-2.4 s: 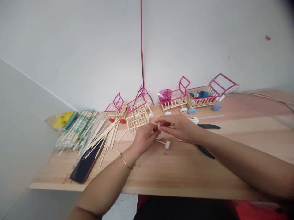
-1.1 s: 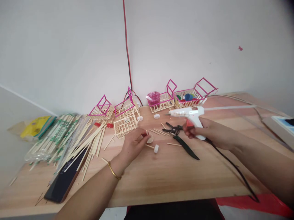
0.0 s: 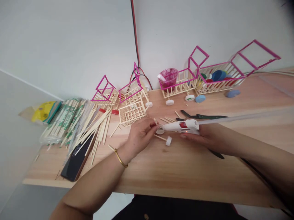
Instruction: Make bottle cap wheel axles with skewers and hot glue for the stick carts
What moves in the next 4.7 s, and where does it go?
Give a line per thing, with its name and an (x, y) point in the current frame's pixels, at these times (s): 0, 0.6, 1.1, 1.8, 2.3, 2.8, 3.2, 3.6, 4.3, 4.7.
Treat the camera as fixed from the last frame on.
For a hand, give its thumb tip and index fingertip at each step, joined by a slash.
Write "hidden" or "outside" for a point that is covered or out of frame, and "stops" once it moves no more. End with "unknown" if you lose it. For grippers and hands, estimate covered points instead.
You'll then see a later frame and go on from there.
white hot glue gun: hidden (184, 126) (187, 120) (219, 103) (262, 105) (275, 110) (293, 120) stops

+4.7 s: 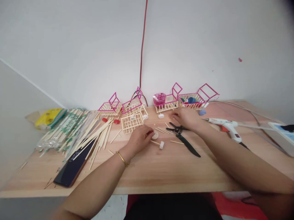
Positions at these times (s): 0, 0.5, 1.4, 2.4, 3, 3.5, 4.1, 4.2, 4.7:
white bottle cap: (155, 135) (155, 135) (155, 135) (153, 128) stops
short wooden skewer: (154, 129) (155, 129) (155, 130) (161, 118) (165, 122) (167, 124) stops
left hand: (153, 134)/(154, 134) (153, 134)/(154, 134) (149, 132)/(152, 132) (153, 133)/(151, 124) (155, 135)/(154, 124) (155, 136)/(153, 123) (156, 137)/(154, 125) stops
right hand: (172, 116)/(172, 117) (174, 117)/(175, 119) (159, 130)/(159, 131) (156, 132)/(153, 122) (152, 135)/(152, 124) (158, 128)/(158, 126) (158, 129)/(157, 129) stops

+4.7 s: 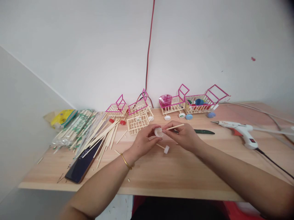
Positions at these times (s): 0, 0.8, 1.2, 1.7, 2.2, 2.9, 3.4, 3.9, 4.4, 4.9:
white bottle cap: (159, 132) (159, 133) (159, 133) (159, 134) (159, 134) (160, 136) stops
left hand: (162, 139)/(161, 127) (162, 139)/(161, 128) (162, 139)/(162, 128) (163, 140)/(162, 129) (163, 141)/(163, 129) (162, 141)/(164, 130) (163, 142)/(164, 131) (163, 143)/(164, 132) stops
right hand: (164, 130)/(164, 131) (163, 131)/(164, 132) (163, 131)/(163, 132) (163, 133)/(163, 134) (163, 133)/(163, 134) (163, 133)/(163, 135) (163, 134)/(163, 135) (163, 135)/(162, 137) stops

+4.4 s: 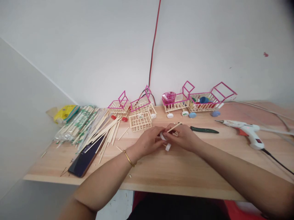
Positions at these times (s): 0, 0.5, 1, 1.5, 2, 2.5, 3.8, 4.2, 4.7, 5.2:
white bottle cap: (163, 136) (163, 135) (163, 133) (164, 134) (164, 139) hidden (168, 139) (168, 139) (167, 135) (162, 135)
short wooden skewer: (173, 128) (174, 127) (176, 125) (175, 125) (168, 131) (167, 131) (165, 138) (169, 151) (164, 140) (161, 129)
left hand: (167, 143)/(167, 131) (167, 142)/(167, 128) (166, 140)/(165, 126) (168, 143)/(168, 127) (165, 140)/(164, 135) (165, 140)/(163, 138) (162, 128)/(163, 127) (169, 154)/(177, 138) (165, 142)/(171, 140) (163, 131)/(165, 131)
right hand: (165, 134)/(164, 136) (165, 133)/(164, 135) (166, 131)/(164, 132) (166, 131)/(164, 131) (163, 136)/(164, 138) (163, 137)/(163, 138) (176, 124)/(173, 125) (174, 133)/(169, 133) (167, 140)/(163, 135) (163, 138)/(159, 134)

